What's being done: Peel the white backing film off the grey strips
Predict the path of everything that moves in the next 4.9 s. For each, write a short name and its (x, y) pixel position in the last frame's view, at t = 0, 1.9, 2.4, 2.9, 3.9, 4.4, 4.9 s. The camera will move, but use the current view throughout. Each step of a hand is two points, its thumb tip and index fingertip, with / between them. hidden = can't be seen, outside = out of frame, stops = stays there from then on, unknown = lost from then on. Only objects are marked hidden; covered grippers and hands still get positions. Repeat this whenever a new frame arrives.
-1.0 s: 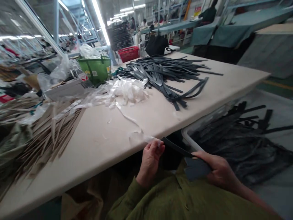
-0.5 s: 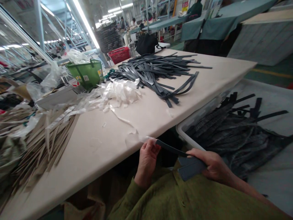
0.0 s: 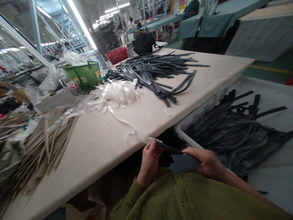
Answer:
bunch of dark grey strips: (184, 161) (178, 148) (181, 150) (187, 152) (228, 157) (240, 133) (234, 127)
translucent white film strip: (130, 128) (143, 129) (143, 128) (146, 128) (164, 142) (176, 180) (197, 161)
left hand: (157, 140)/(157, 142) (181, 151)/(183, 151) (186, 154)/(187, 153) (185, 152)/(185, 153) (144, 125)/(146, 125) (169, 135)/(172, 134) (197, 155)/(197, 154)

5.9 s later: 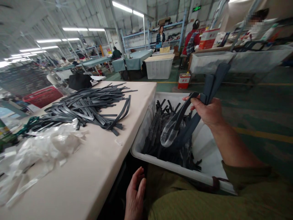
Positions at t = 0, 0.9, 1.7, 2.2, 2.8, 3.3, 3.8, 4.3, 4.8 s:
bunch of dark grey strips: (201, 107) (161, 134) (136, 163) (138, 152) (140, 148) (95, 171) (75, 172) (64, 180) (64, 165)
translucent white film strip: hidden hidden hidden (42, 161) (73, 168) (91, 209) (79, 199) (66, 210) (73, 200)
left hand: (143, 178)/(142, 168) (142, 187)/(142, 179) (130, 172)/(133, 175) (53, 164)/(51, 162) (73, 172)/(75, 177) (89, 205)/(94, 205) outside/(93, 219) (48, 208)/(67, 191) (97, 212)/(104, 197)
right hand: (190, 97)/(189, 101) (160, 126)/(147, 142) (132, 170)/(134, 173) (135, 157)/(142, 164) (133, 150)/(136, 161) (84, 176)/(83, 184) (63, 183)/(67, 186) (43, 204)/(54, 200) (47, 180)/(53, 180)

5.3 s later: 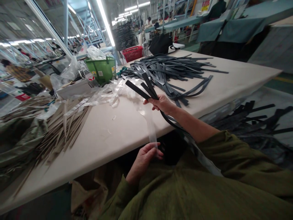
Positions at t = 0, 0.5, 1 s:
bunch of dark grey strips: (155, 100) (171, 109) (182, 147)
translucent white film strip: (149, 125) (144, 122) (150, 113)
left hand: (156, 147)/(159, 144) (149, 134)/(150, 138) (146, 121)/(148, 124)
right hand: (146, 100)/(145, 102) (163, 107)/(160, 112) (184, 149)/(179, 149)

